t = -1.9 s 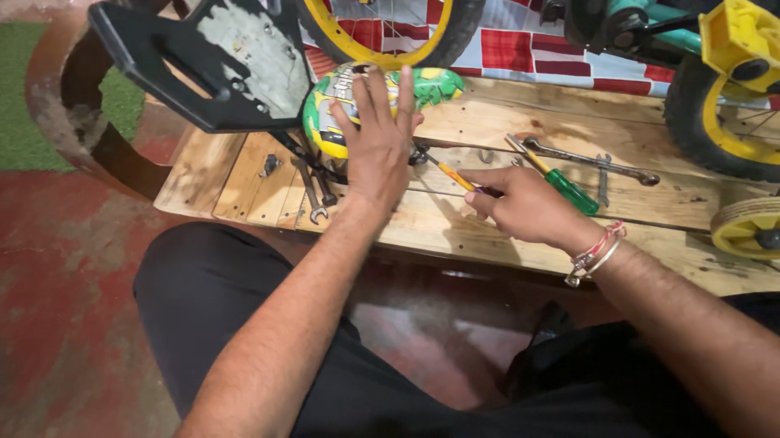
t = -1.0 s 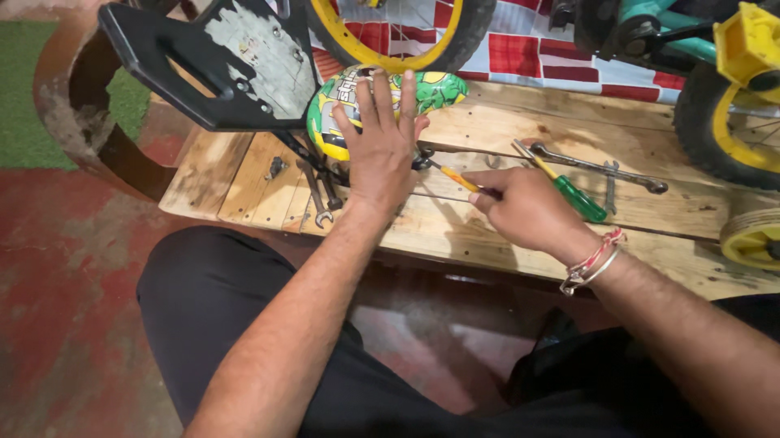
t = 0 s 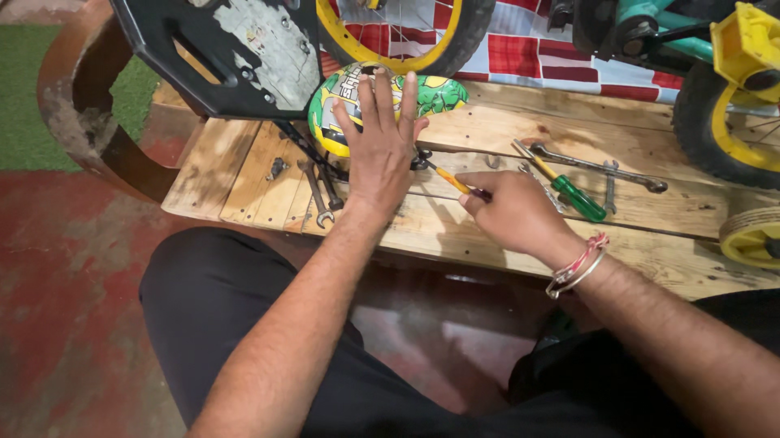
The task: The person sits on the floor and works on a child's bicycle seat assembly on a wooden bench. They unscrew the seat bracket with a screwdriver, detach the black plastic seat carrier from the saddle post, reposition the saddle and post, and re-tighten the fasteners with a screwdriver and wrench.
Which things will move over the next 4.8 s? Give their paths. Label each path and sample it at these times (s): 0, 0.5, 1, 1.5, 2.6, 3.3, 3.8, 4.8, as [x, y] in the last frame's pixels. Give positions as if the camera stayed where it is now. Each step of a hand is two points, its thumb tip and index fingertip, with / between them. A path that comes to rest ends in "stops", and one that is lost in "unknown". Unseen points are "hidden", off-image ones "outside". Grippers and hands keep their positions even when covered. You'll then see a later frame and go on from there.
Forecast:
yellow screwdriver with purple handle: [468, 190] [464, 199] [464, 199] [492, 168] [451, 187] [444, 194] [436, 198] [437, 188]
left hand: [423, 121]/[407, 73] [422, 117]/[381, 62] [424, 117]/[382, 63] [420, 124]/[374, 61] [418, 121]/[379, 61] [420, 118]/[373, 57] [421, 118]/[375, 60] [416, 114]/[368, 57]
right hand: [462, 201]/[460, 181] [465, 211]/[455, 180] [466, 211]/[457, 185] [492, 183]/[480, 161] [451, 198]/[449, 171] [438, 204]/[444, 177] [429, 206]/[437, 182] [422, 201]/[436, 171]

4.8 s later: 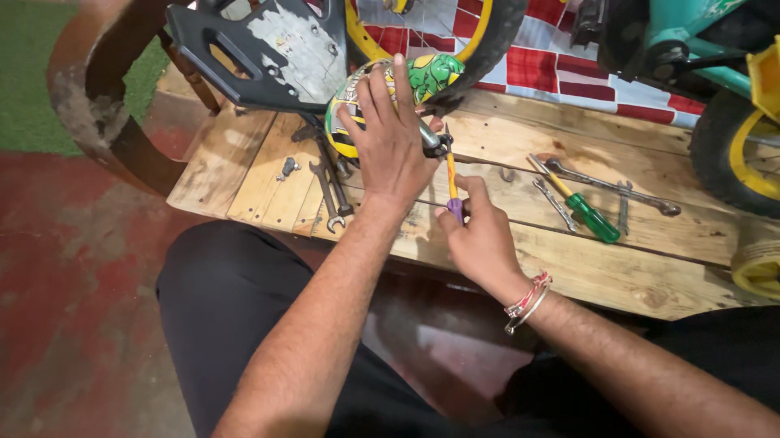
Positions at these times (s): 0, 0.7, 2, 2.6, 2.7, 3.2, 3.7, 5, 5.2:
yellow screwdriver with purple handle: [455, 198] [435, 202] [423, 200] [514, 187] [515, 177] [498, 128] [487, 115] stops
left hand: [438, 122]/[395, 60] [445, 119]/[394, 68] [440, 123]/[385, 73] [440, 125]/[381, 68] [440, 125]/[380, 67] [440, 124]/[381, 68] [438, 123]/[385, 67] [433, 120]/[401, 68] [432, 125]/[401, 66]
right hand: [439, 211]/[454, 181] [423, 212]/[442, 187] [403, 212]/[426, 191] [512, 201]/[507, 181] [517, 188]/[517, 174] [503, 134]/[497, 126] [467, 143]/[489, 121] [462, 147]/[484, 128] [464, 144]/[485, 130]

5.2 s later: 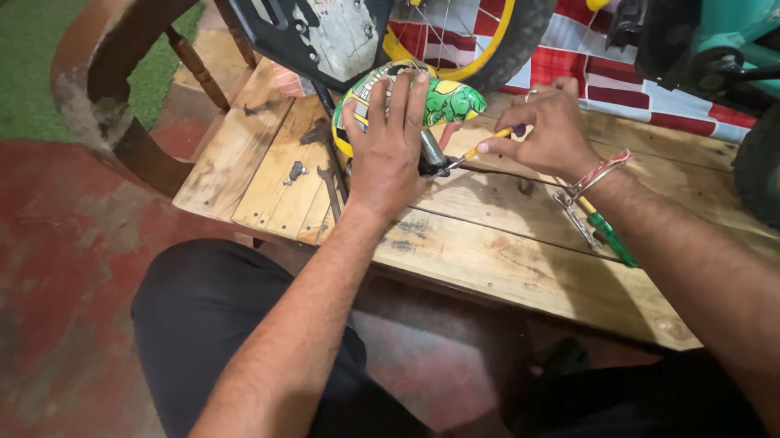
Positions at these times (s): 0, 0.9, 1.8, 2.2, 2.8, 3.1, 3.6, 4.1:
green and yellow bicycle saddle with black backrest: [358, 92] [361, 95] [379, 90] [382, 90] [372, 98] [379, 71] [378, 77] [373, 108]
yellow screwdriver with purple handle: [507, 130] [501, 137] [510, 139] [530, 150] [553, 166] [534, 182] [549, 192] [549, 192]
left hand: [447, 135]/[418, 72] [428, 138]/[417, 69] [441, 145]/[442, 78] [452, 144]/[446, 66] [454, 140]/[422, 65] [461, 175]/[422, 28] [448, 171]/[327, 7] [453, 171]/[349, 40]
right hand: [479, 155]/[502, 140] [474, 162]/[496, 143] [490, 163]/[509, 145] [512, 164]/[522, 153] [546, 177]/[555, 170] [516, 164]/[527, 144] [498, 38]/[450, 12] [463, 53]/[397, 54]

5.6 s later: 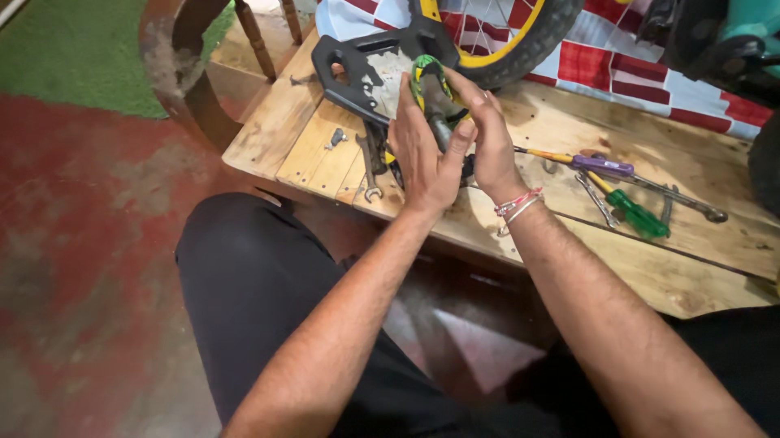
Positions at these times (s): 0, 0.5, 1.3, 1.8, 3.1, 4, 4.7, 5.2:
green and yellow bicycle saddle with black backrest: [417, 107] [423, 97] [423, 95] [424, 101] [418, 93] [421, 95] [426, 94] [414, 91]
yellow screwdriver with purple handle: [573, 161] [573, 161] [573, 161] [570, 163] [568, 137] [539, 118] [545, 125] [531, 118]
left hand: [467, 130]/[401, 81] [445, 106]/[410, 72] [414, 110]/[401, 119] [463, 186]/[440, 127] [430, 137]/[439, 140] [448, 110]/[464, 126] [447, 113]/[466, 129] [422, 154]/[397, 112]
right hand: [477, 103]/[444, 74] [468, 102]/[453, 71] [510, 118]/[507, 104] [556, 168]/[558, 157] [547, 143]/[556, 133] [514, 140]/[526, 117] [519, 140]/[530, 131] [498, 142]/[512, 126]

